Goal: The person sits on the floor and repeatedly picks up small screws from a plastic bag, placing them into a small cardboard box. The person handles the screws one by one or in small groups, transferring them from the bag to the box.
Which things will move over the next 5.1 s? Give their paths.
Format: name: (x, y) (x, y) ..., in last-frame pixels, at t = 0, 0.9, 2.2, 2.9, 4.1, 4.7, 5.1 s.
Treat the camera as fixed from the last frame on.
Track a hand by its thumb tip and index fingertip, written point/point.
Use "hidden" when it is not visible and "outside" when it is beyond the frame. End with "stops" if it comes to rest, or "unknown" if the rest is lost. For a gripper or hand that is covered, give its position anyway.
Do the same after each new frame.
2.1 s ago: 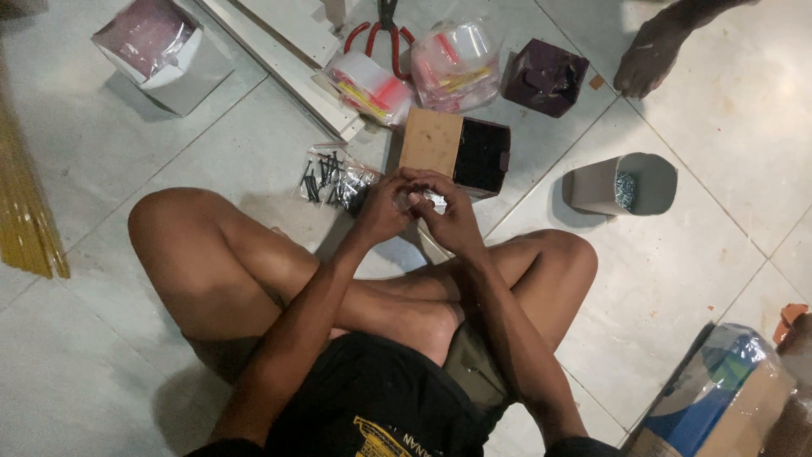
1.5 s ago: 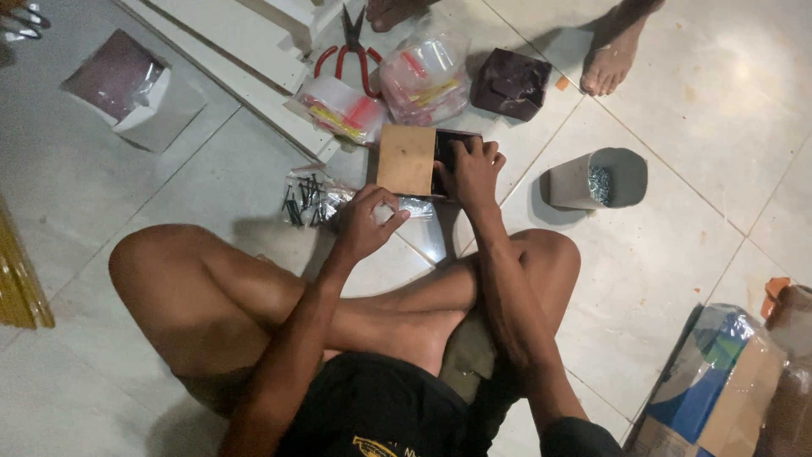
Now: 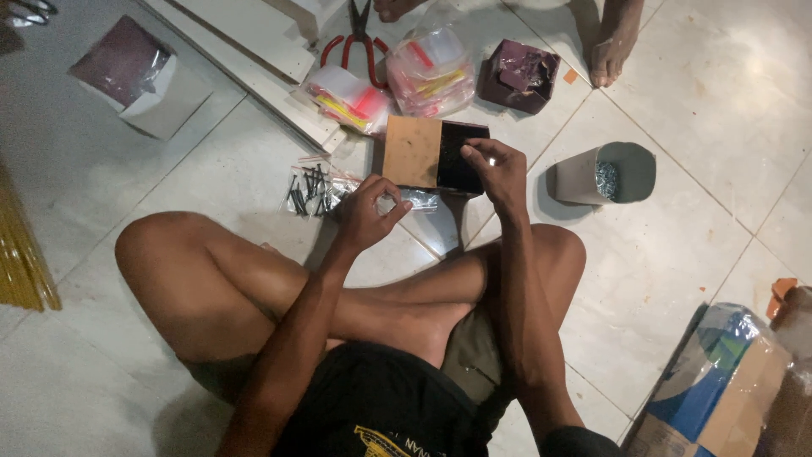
right hand: (462, 147)/(469, 142) (391, 188)/(398, 178) (440, 156)/(439, 148) (442, 154)/(448, 142) (392, 209)/(390, 198) (443, 158)/(442, 151) (450, 141)/(450, 144)

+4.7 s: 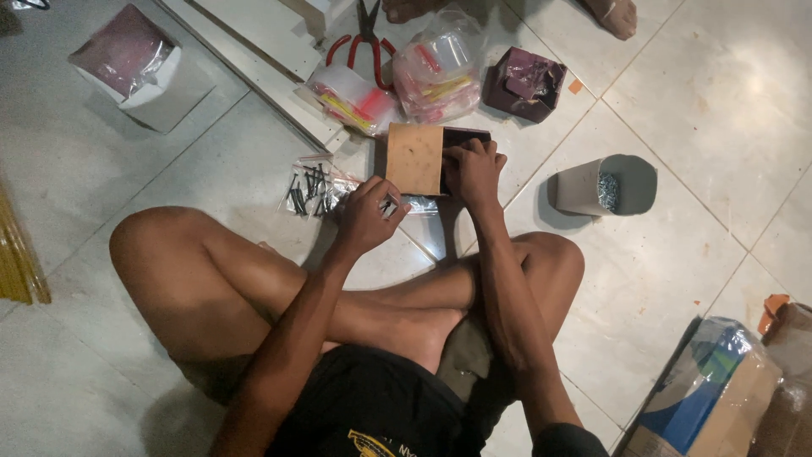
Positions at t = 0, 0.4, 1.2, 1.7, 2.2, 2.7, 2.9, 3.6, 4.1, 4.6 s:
small clear zip bag: (388, 207) (388, 208) (386, 209) (383, 214) (378, 214) (369, 219) (354, 210) (339, 197) (333, 193) (333, 193)
small clear zip bag: hidden hidden hidden hidden hidden hidden hidden (419, 217) (401, 214) (394, 215)
left hand: (406, 209)/(395, 206) (405, 209)/(395, 206) (404, 212)/(401, 197) (406, 222)/(392, 203) (387, 195)/(379, 198) (367, 211)/(366, 204) (346, 178)/(339, 161) (372, 212)/(335, 161) (394, 205)/(394, 192) (387, 202)/(386, 208)
right hand: (445, 163)/(445, 156) (453, 146)/(453, 149) (391, 200)/(385, 193) (403, 214)/(395, 207) (396, 212)/(395, 186) (394, 204)/(395, 197) (415, 225)/(411, 211) (414, 219)/(420, 216) (409, 204)/(409, 220) (403, 205)/(400, 196)

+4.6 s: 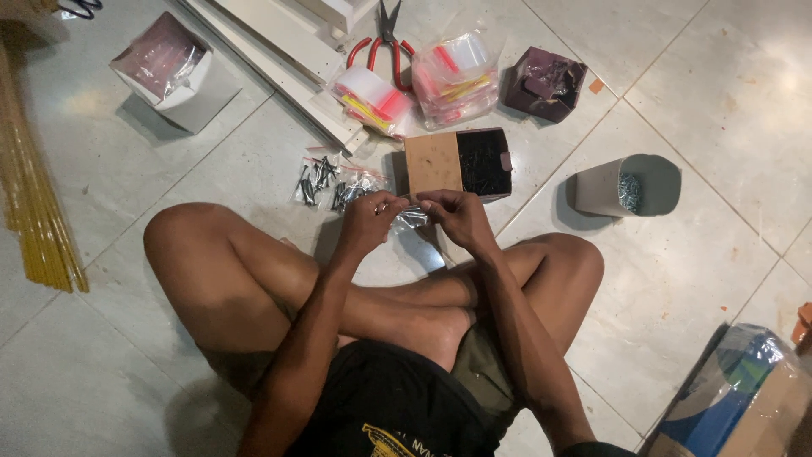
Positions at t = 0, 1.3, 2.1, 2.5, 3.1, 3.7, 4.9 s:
small cardboard box of black screws: (458, 165) (458, 165) (458, 165) (458, 165) (458, 165) (458, 165) (445, 199)
left hand: (404, 202)/(403, 208) (415, 204)/(423, 202) (407, 231)/(413, 169) (404, 213)/(407, 193) (433, 219)/(420, 202) (436, 226)/(429, 206) (428, 220)/(416, 212)
right hand: (420, 204)/(417, 196) (413, 216)/(422, 207) (414, 215)/(411, 208) (416, 227)/(404, 215) (483, 174)/(475, 158) (475, 159)/(477, 157) (471, 194)/(473, 200)

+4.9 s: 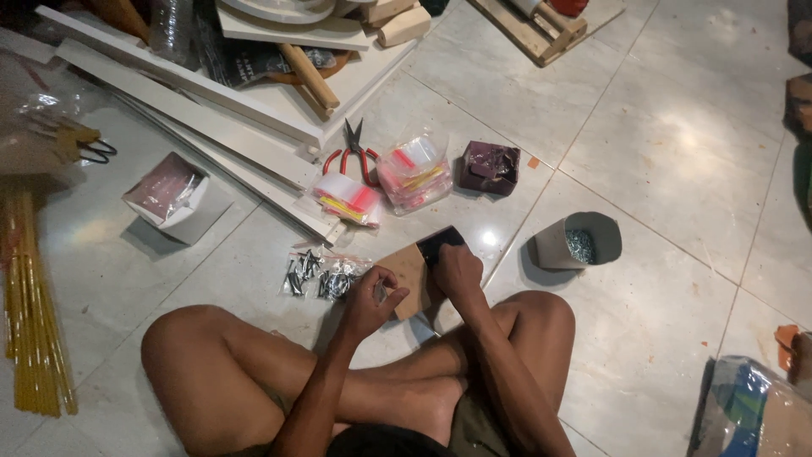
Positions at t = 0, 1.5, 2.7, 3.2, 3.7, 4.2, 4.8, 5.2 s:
left hand: (406, 289)/(394, 284) (387, 306)/(397, 286) (402, 283)/(396, 278) (404, 283)/(395, 281) (406, 284)/(397, 280) (395, 287)/(392, 274) (401, 277)/(390, 275) (402, 278)/(391, 277)
right hand: (443, 262)/(446, 267) (415, 312)/(399, 303) (436, 253)/(443, 240) (429, 245)/(433, 241) (435, 255)/(436, 245) (385, 287)/(382, 271) (429, 256)/(427, 251) (432, 254)/(433, 249)

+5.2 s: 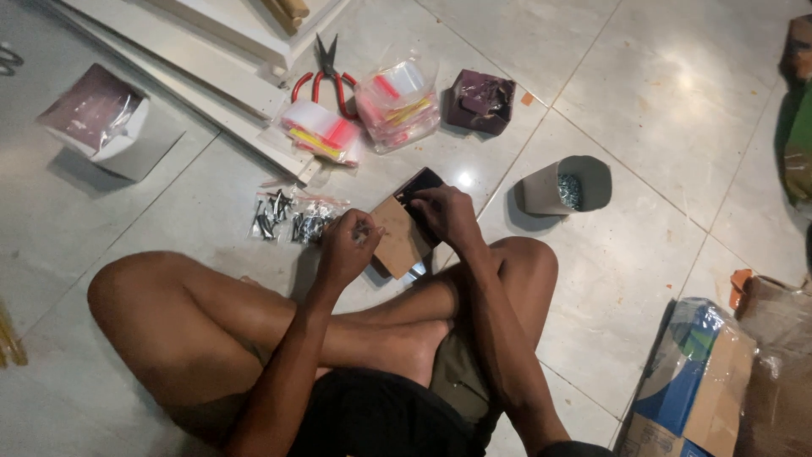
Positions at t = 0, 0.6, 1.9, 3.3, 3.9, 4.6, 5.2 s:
left hand: (382, 228)/(370, 227) (383, 230)/(373, 225) (382, 234)/(373, 228) (375, 241)/(373, 228) (370, 242)/(372, 227) (386, 237)/(373, 229) (381, 232)/(372, 229)
right hand: (415, 202)/(415, 196) (429, 202)/(425, 191) (418, 203)/(419, 189) (363, 238)/(361, 229) (369, 230)/(364, 214) (425, 203)/(424, 188) (426, 205)/(422, 197)

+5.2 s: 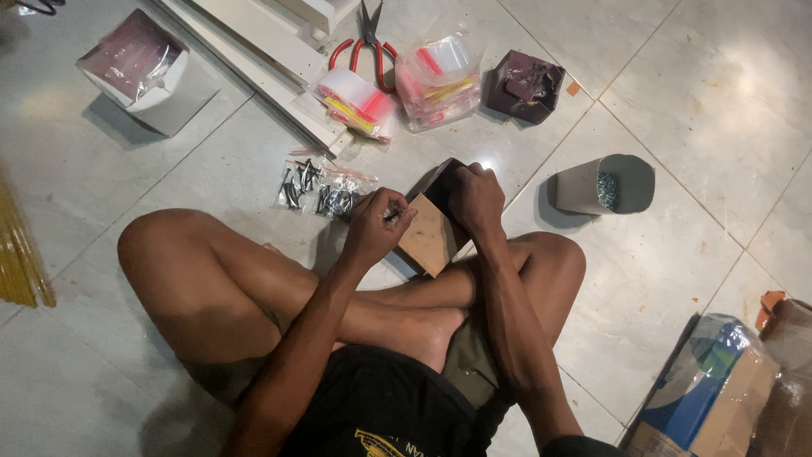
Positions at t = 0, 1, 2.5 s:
left hand: (411, 212)/(403, 208) (412, 223)/(410, 206) (409, 225)/(407, 188)
right hand: (458, 189)/(455, 181) (412, 200)/(412, 197) (415, 215)/(408, 216)

